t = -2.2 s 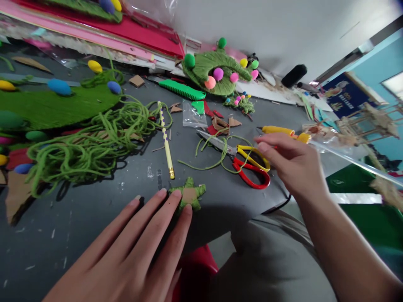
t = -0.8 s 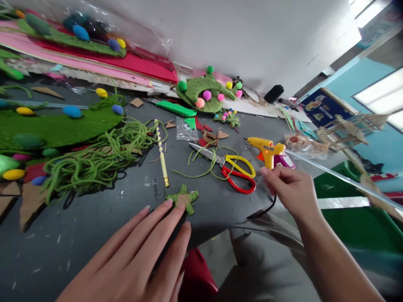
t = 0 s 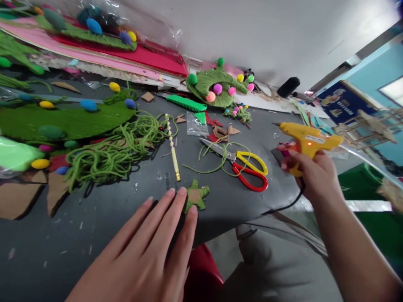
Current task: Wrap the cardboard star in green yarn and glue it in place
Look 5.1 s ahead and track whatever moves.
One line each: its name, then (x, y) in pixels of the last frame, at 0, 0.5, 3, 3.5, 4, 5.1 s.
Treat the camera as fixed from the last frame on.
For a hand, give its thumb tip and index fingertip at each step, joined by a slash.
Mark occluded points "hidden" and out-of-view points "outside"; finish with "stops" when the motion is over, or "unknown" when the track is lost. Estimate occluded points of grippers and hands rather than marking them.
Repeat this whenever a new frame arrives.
yellow hot glue gun: (307, 141) (257, 181) hidden (290, 166) (285, 145) (277, 150)
short green yarn strand: (222, 157) (222, 157) (222, 157) (222, 157) (222, 157) (207, 154)
left hand: (185, 257)/(198, 212) (190, 257)/(199, 209) (179, 257)/(196, 214) (186, 260)/(196, 212) (186, 257)/(198, 213) (176, 236)/(195, 193)
right hand: (285, 149)/(285, 150) (256, 197)/(244, 203) unknown

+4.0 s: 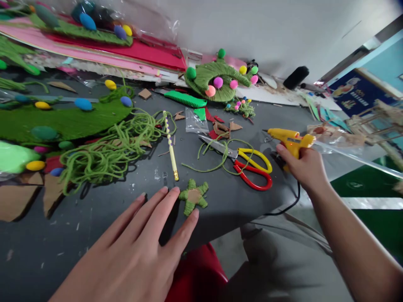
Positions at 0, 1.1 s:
yellow hot glue gun: (292, 141) (283, 146)
short green yarn strand: (223, 154) (208, 152)
left hand: (185, 259)/(197, 214) (173, 239)/(193, 194)
right hand: (275, 148)/(282, 154) (205, 166)/(208, 171)

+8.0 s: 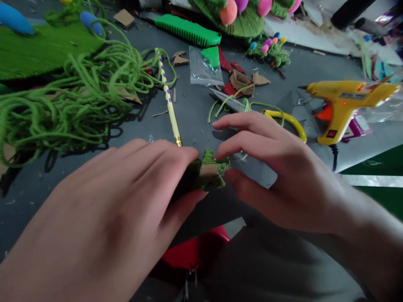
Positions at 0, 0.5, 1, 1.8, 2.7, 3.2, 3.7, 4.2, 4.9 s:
short green yarn strand: (243, 109) (244, 127) (258, 111) (249, 122) (244, 122) (244, 121) (244, 119) (244, 118) (241, 116)
right hand: (233, 173)/(217, 163) (286, 152)/(286, 137) unknown

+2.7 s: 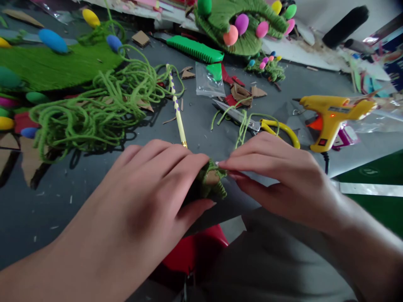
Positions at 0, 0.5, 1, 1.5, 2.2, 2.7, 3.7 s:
left hand: (206, 193)/(210, 165) (202, 189)/(206, 171) (207, 194)/(214, 178) (198, 192)/(206, 171) (197, 194)/(202, 177) (198, 192)/(203, 176) (196, 190)/(198, 179)
right hand: (238, 174)/(221, 171) (239, 177)/(217, 175) (243, 177)/(217, 177) (234, 187)/(214, 177) (235, 188)/(213, 176) (236, 187)/(212, 173) (231, 186)/(210, 176)

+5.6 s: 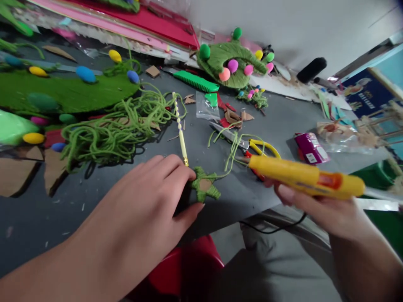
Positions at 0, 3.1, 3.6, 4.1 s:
yellow hot glue gun: hidden (277, 220) (307, 202) (307, 137)

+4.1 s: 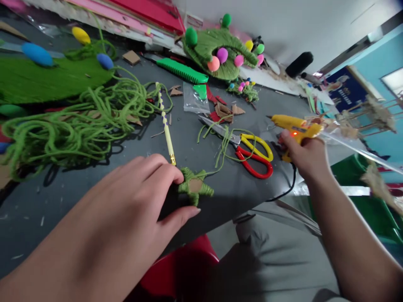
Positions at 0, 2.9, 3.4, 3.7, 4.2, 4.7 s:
yellow hot glue gun: (296, 131) (270, 137) stops
right hand: (282, 132)/(282, 138) (216, 201)/(199, 184) (218, 206)/(197, 192) (220, 208)/(198, 196) (221, 206)/(200, 191) (224, 198)/(203, 182)

